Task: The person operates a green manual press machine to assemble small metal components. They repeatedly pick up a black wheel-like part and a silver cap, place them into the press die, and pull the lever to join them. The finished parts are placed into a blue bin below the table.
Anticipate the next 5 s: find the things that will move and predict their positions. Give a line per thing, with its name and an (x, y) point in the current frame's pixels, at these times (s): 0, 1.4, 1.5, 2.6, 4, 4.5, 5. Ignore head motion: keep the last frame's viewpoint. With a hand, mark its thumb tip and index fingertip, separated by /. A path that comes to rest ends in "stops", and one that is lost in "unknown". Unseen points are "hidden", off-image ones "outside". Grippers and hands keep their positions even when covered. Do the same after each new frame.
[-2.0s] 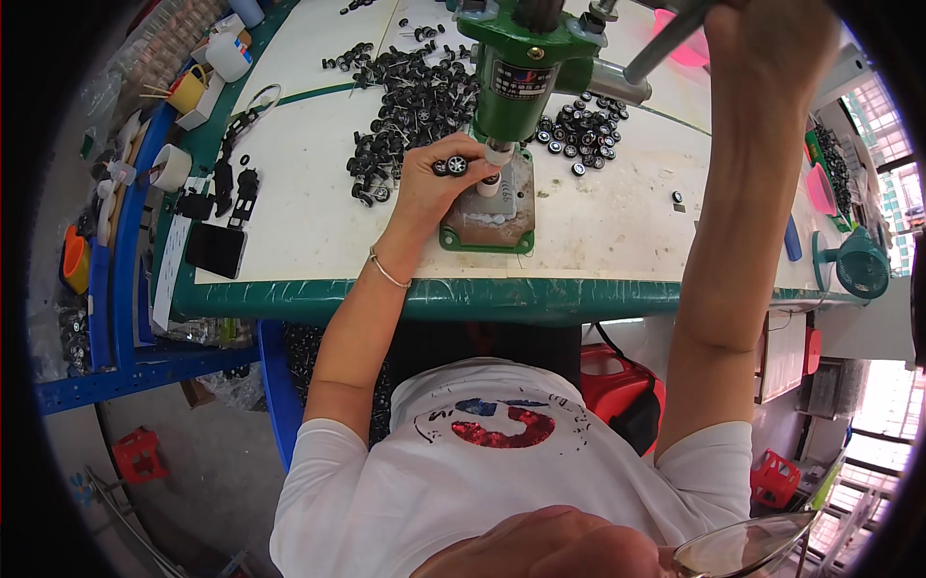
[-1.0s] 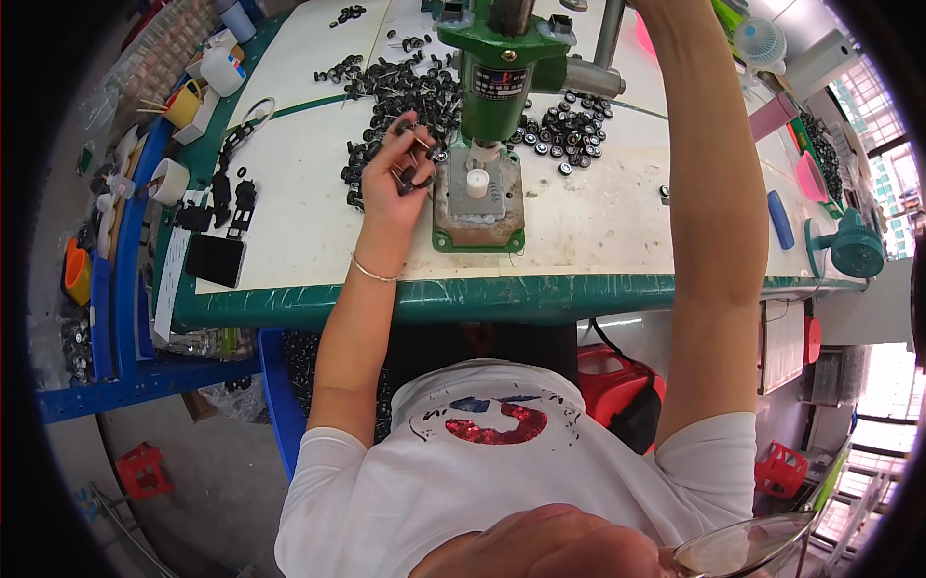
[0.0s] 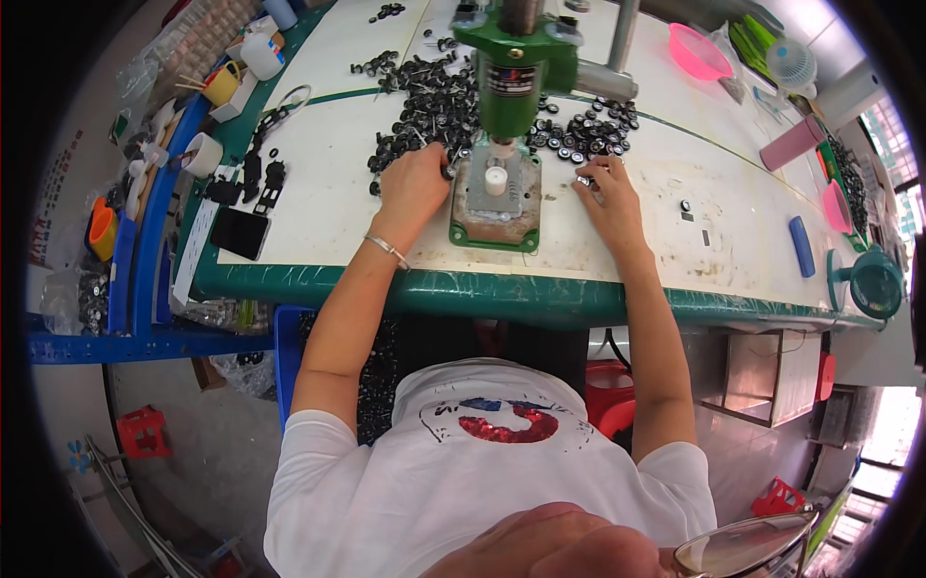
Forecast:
metal press lever: (625, 29) (625, 29) (625, 29) (610, 15) (624, 19) stops
bunch of black wheel axles: hidden (451, 171) (454, 170) (466, 166) (374, 185) hidden hidden
small black and silver wheel: (584, 181) (496, 177) (499, 177) (500, 179) hidden hidden hidden
left hand: (439, 172)/(439, 162) (493, 169)/(491, 163) (495, 169)/(493, 163) (509, 167)/(509, 160) (402, 189)/(405, 174) (297, 279)/(297, 261) (391, 189)/(397, 182)
right hand: (578, 185)/(582, 175) (510, 176)/(517, 150) (516, 172)/(524, 146) unknown

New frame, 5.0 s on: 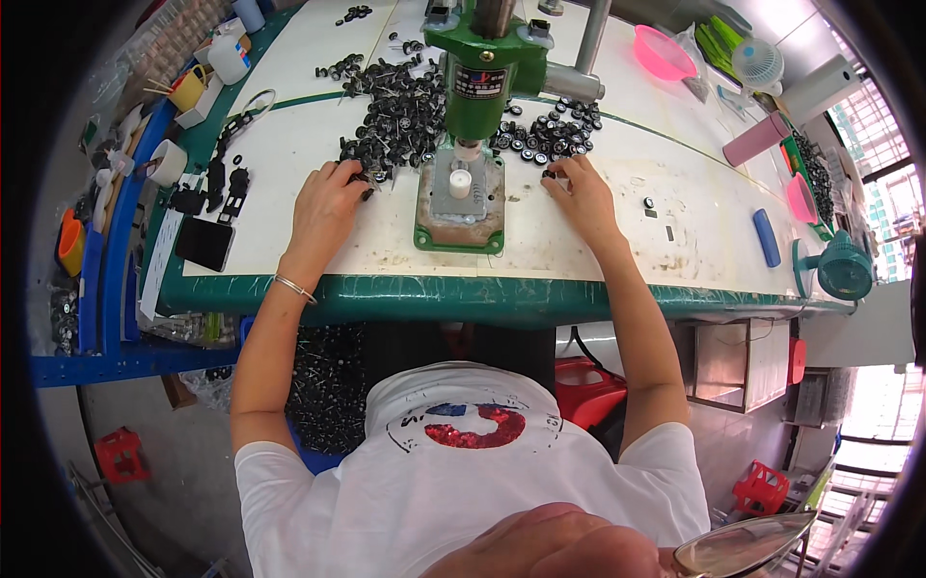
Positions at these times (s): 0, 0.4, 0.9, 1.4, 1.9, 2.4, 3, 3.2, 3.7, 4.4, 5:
metal press lever: (595, 29) (595, 29) (595, 29) (597, 13) (563, 32) (526, 47) (581, 14) (581, 15) stops
bunch of black wheel axles: (362, 185) (398, 180) (452, 164) (471, 164) (466, 169) (465, 171) (458, 148) (355, 172) (367, 193) (392, 198) (364, 189)
small black and silver wheel: (550, 175) (464, 177) (460, 178) (460, 182) (460, 182) hidden hidden hidden hidden hidden hidden
small black and silver wheel: hidden hidden hidden hidden hidden hidden hidden hidden (567, 166) (483, 173) (458, 179)
left hand: (354, 195)/(360, 188) (394, 192)/(393, 181) (448, 176)/(448, 165) (475, 170)/(475, 162) (473, 170)/(473, 163) (468, 175)/(466, 164) (459, 161)/(456, 142) (367, 171)/(366, 158) (381, 195)/(374, 184) (410, 201)/(407, 190) (403, 193)/(408, 175)
right hand: (548, 184)/(554, 172) (478, 188)/(475, 171) (467, 197)/(472, 165) (637, 29)/(601, 25) outside outside/(712, 62) outside outside (566, 171)/(568, 161) (491, 183)/(487, 162) (466, 188)/(468, 170)

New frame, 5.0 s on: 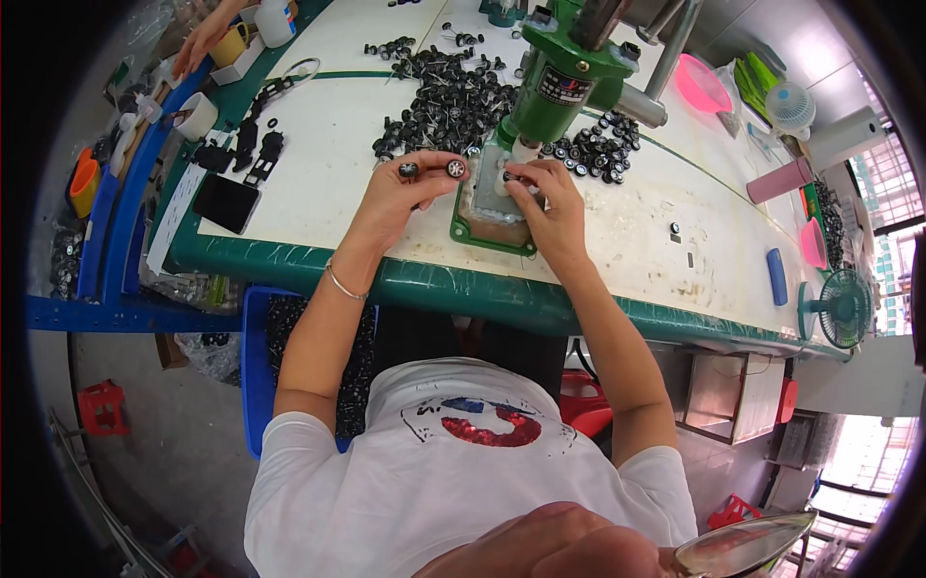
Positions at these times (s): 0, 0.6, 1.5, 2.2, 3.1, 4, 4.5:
metal press lever: (674, 46) (674, 46) (671, 64) (679, 83) (672, 52) stops
bunch of black wheel axles: (409, 171) (430, 172) (479, 164) (473, 168) (404, 170) (417, 171) (434, 172)
small black and silver wheel: hidden hidden hidden hidden hidden (572, 164) (511, 175)
black wheel with axle pin: (456, 169) (475, 161) hidden hidden hidden hidden hidden
black wheel with axle pin: hidden hidden hidden hidden hidden (454, 168) (473, 162)
left hand: (449, 181)/(456, 163) (468, 172)/(471, 160) (520, 172)/(523, 166) (517, 174)/(516, 166) (433, 172)/(432, 164) (451, 176)/(447, 168) (470, 174)/(468, 168)
right hand: (511, 186)/(515, 169) (513, 166)/(507, 165) outside (797, 34)/(778, 61) (691, 33)/(667, 35) (577, 162)/(572, 156) (512, 167)/(513, 166)

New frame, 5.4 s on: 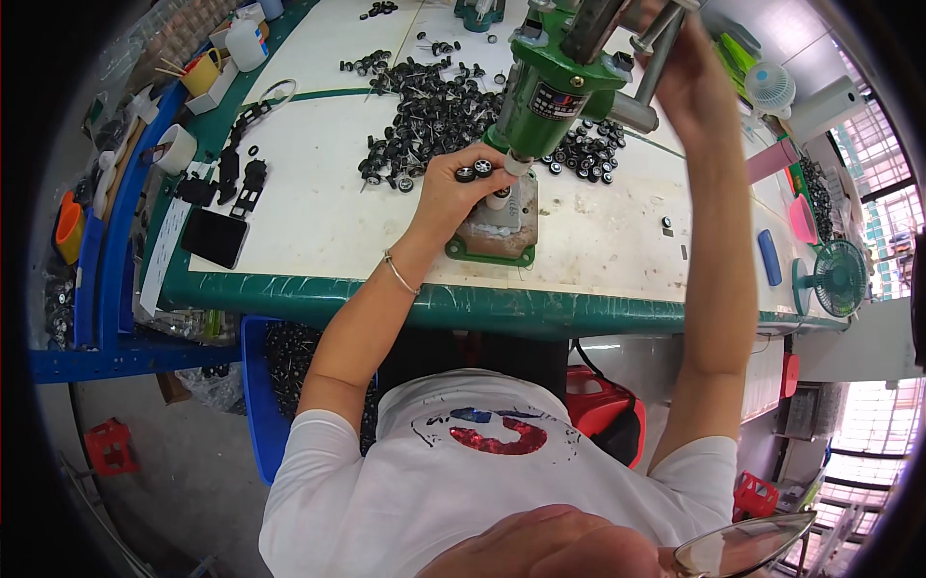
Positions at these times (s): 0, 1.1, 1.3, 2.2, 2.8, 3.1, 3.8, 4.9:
metal press lever: (660, 55) (666, 80) (664, 79) (679, 66) (659, 48) (659, 48) (659, 48) (669, 56)
bunch of black wheel axles: (473, 171) (469, 178) (473, 177) (481, 175) (391, 178) (389, 189) (403, 192) (487, 172)
small black and silver wheel: hidden hidden hidden hidden hidden (554, 166) (544, 165) (504, 193)
left hand: (508, 182)/(507, 174) (508, 185)/(505, 177) (509, 184)/(507, 175) (513, 182)/(514, 161) (409, 176)/(408, 167) (399, 187)/(398, 179) (393, 201)/(395, 192) (514, 182)/(512, 171)
right hand: (677, 11)/(651, 9) outside/(743, 32) outside/(726, 6) outside/(718, 25) (589, 132)/(585, 126) (552, 173)/(554, 166) (547, 175)/(545, 160) (684, 73)/(656, 59)

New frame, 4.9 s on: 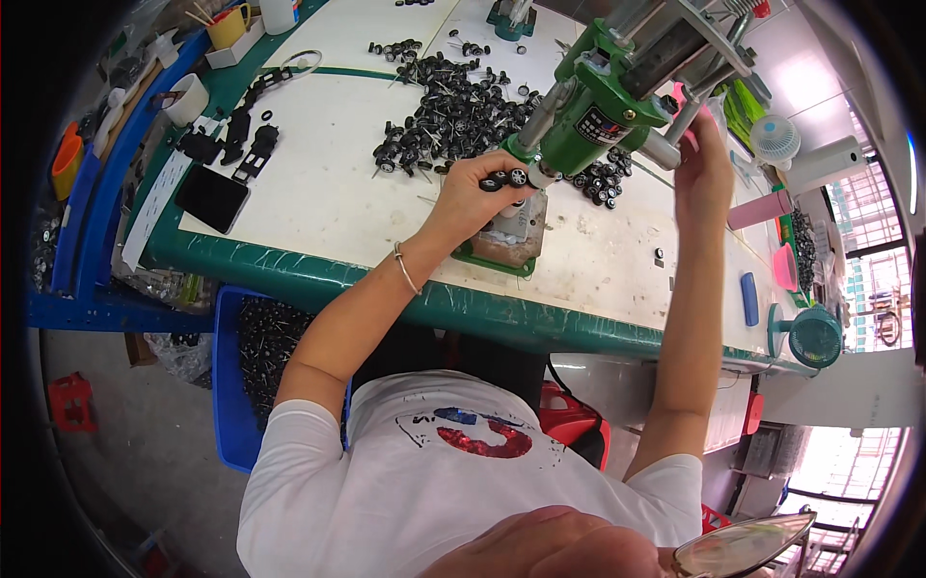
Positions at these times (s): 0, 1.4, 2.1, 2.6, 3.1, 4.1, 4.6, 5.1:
bunch of black wheel axles: (503, 179) (491, 184) (445, 181) (420, 202) (429, 173) (476, 176) (500, 176) (498, 180)
small black and silver wheel: hidden hidden hidden hidden (610, 199) (512, 199) stops
black wheel with axle pin: hidden hidden hidden hidden (451, 161) (512, 176) hidden hidden
left hand: (528, 193)/(527, 182) (522, 198)/(520, 186) (461, 158)/(465, 138) (425, 211)/(427, 196) (453, 174)/(452, 166) (506, 190)/(504, 183) (524, 195)/(525, 181) (528, 193)/(527, 183)

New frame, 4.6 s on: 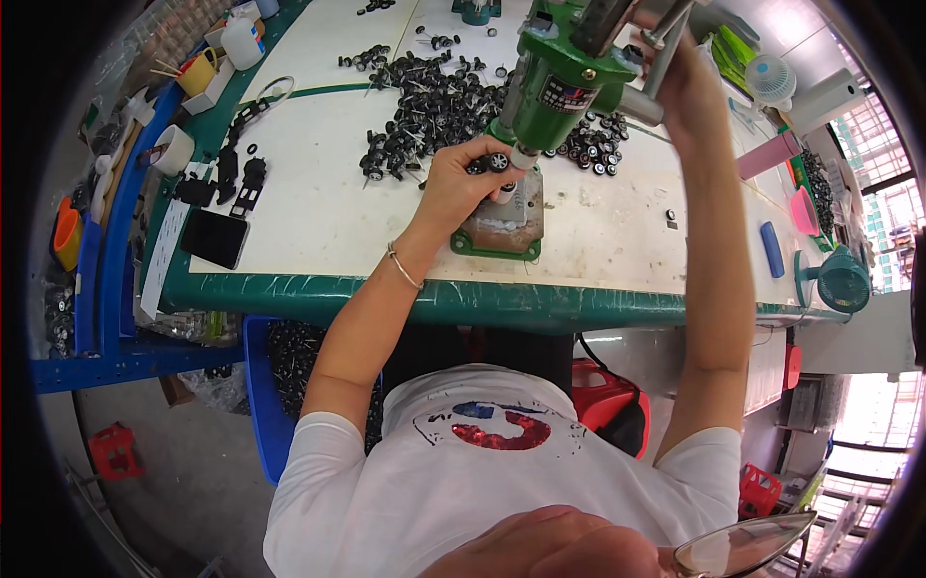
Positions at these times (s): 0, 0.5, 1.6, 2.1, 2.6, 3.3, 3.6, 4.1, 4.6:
metal press lever: (666, 52) (666, 66) (740, 112) (669, 54) stops
bunch of black wheel axles: (488, 163) (486, 168) (481, 170) (457, 161) (410, 188) (412, 185) (429, 180) (458, 178) (486, 167)
small black and silver wheel: hidden hidden hidden hidden hidden (593, 161) (539, 159) (503, 183) (507, 184)
black wheel with axle pin: hidden hidden hidden hidden hidden (442, 173) (459, 161) (492, 163) hidden
left hand: (516, 178)/(514, 164) (519, 176)/(515, 165) (513, 180)/(509, 169) (476, 151)/(475, 148) (427, 194)/(415, 189) (444, 186)/(441, 179) (463, 180)/(461, 172) (491, 183)/(488, 172) (519, 173)/(515, 160)
right hand: (676, 18)/(645, 18) outside (810, 78)/(772, 100) outside (599, 140)/(598, 140) (584, 166)/(589, 162) (548, 163)/(539, 155) (509, 170)/(503, 171) (646, 77)/(625, 70)

